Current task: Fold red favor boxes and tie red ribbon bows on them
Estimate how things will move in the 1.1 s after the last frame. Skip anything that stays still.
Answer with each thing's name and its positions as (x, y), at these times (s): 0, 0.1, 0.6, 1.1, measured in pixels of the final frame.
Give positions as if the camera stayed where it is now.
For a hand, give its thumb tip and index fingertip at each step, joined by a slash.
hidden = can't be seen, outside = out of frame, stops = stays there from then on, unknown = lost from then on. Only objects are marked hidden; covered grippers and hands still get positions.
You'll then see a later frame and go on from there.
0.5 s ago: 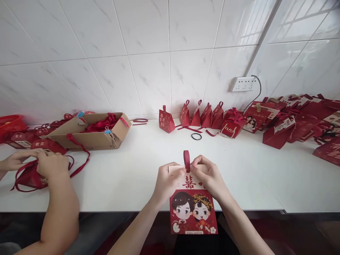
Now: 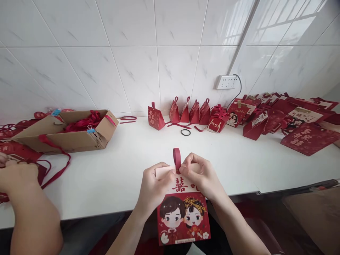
red favor box with cartoon couple print: (182, 207) (181, 206) (212, 206) (197, 183)
left hand: (175, 170)/(168, 181) (175, 169)/(167, 181) outside/(233, 206) (192, 212)/(182, 174)
right hand: (179, 166)/(187, 170) (178, 167)/(186, 170) (207, 154)/(191, 167) (203, 144)/(197, 153)

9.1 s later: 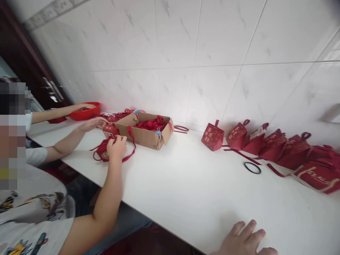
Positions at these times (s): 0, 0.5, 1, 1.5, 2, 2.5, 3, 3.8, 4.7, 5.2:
red hexagonal favor box with ribbon bow: (106, 151) (106, 151) (106, 151) (106, 151) (106, 151) (106, 151) (203, 159) (218, 193) (242, 210) (239, 210)
left hand: outside/(277, 251) outside outside/(277, 254) outside/(271, 251) outside/(271, 254) outside/(268, 227) (265, 251)/(257, 236) (209, 186)/(209, 183) (236, 194)/(235, 191) (240, 193)/(236, 198)

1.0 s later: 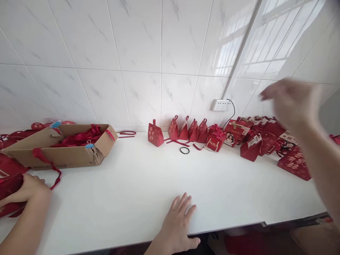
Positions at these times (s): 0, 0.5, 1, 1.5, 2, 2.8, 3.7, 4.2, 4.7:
red hexagonal favor box with ribbon bow: (11, 195) (11, 195) (11, 195) (11, 195) (144, 161) (164, 184) (175, 190) (172, 191) (166, 202)
left hand: (200, 243)/(197, 207) (201, 240)/(195, 206) (196, 220)/(195, 209) (190, 216)/(187, 192) (186, 210)/(183, 203) (147, 184)/(150, 180) (164, 181)/(165, 178) (166, 178)/(165, 184) (151, 198)/(153, 197)

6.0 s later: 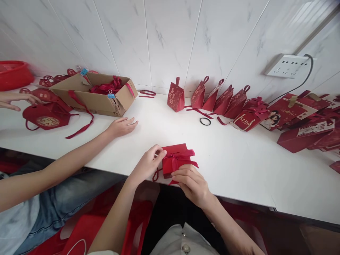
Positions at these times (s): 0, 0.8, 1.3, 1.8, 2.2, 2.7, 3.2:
red hexagonal favor box with ribbon bow: (176, 161) (179, 161) (180, 161) (179, 161) (177, 162) (179, 162) (179, 167)
left hand: (167, 150)/(163, 157) (180, 158)/(179, 158) (180, 155)/(176, 159) (167, 152)/(168, 152) (169, 155)/(169, 158) (176, 158)/(172, 162) (176, 159)/(173, 164)
right hand: (178, 179)/(171, 180) (194, 165)/(194, 168) (196, 181)/(189, 184) (198, 144)/(202, 162) (189, 149)/(194, 161) (189, 150)/(191, 158) (190, 152)/(190, 162)

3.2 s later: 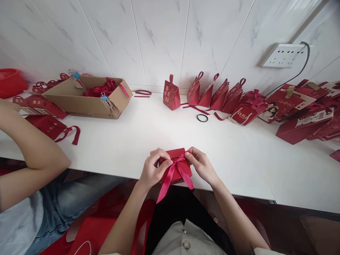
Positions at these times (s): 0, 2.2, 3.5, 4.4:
red hexagonal favor box with ribbon bow: (175, 166) (158, 156) (155, 156) (155, 156)
left hand: (172, 159)/(169, 164) (156, 153)/(151, 156) (154, 148)/(149, 154) (144, 148)/(143, 155)
right hand: (185, 151)/(187, 160) (171, 161)/(180, 172) (164, 166)/(173, 174) (164, 145)/(170, 153)

